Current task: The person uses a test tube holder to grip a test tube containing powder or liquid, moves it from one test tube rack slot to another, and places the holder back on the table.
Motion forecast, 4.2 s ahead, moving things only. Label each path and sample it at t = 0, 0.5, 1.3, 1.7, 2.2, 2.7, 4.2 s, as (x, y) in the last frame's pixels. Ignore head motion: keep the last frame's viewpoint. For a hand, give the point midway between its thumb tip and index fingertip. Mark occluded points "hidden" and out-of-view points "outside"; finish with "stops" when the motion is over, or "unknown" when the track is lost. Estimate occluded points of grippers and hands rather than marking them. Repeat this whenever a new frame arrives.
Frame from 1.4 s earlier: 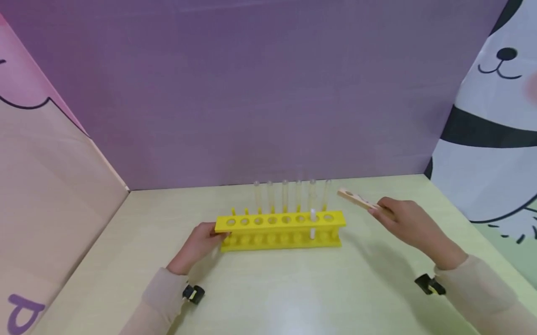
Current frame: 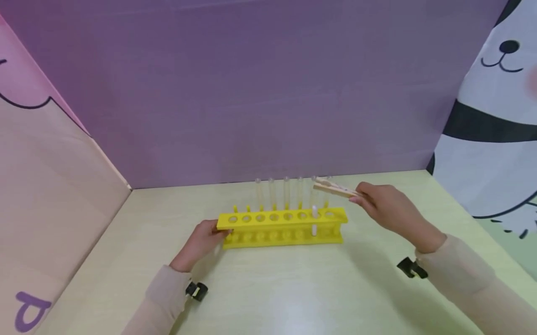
right hand: (355, 202) (349, 203) stops

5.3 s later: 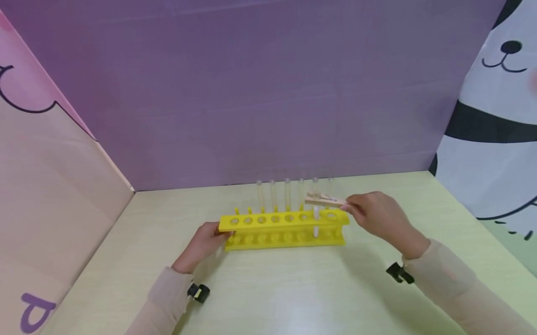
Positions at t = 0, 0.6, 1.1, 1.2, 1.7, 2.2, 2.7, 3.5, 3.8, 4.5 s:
wooden test tube holder: (331, 202) (330, 208) (331, 211) stops
right hand: (345, 211) (345, 217) stops

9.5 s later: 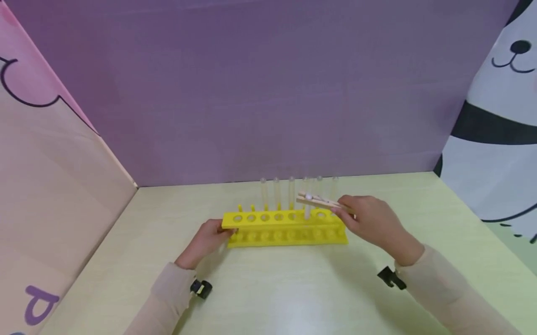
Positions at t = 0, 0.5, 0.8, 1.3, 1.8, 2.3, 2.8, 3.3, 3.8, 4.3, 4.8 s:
wooden test tube holder: (324, 202) (323, 207) (323, 211) (322, 213) (321, 215) (322, 216) (322, 217) (321, 216) (322, 217) (322, 212) (321, 207)
glass test tube with white powder: (309, 199) (308, 205) (308, 207) (308, 209) (307, 211) stops
right hand: (338, 214) (337, 219) (336, 221) (336, 224) (336, 226) (336, 227) (337, 229) (337, 228) (337, 228) (338, 224) (338, 219)

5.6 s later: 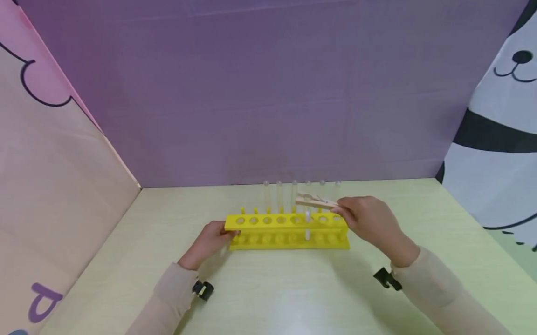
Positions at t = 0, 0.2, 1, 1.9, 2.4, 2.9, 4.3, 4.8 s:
wooden test tube holder: (321, 203) (321, 201) (324, 197) (329, 201) (336, 199) (348, 198) (377, 214) (381, 225)
right hand: (339, 215) (339, 213) (340, 209) (340, 212) (346, 211) (356, 210) (384, 223) (387, 233)

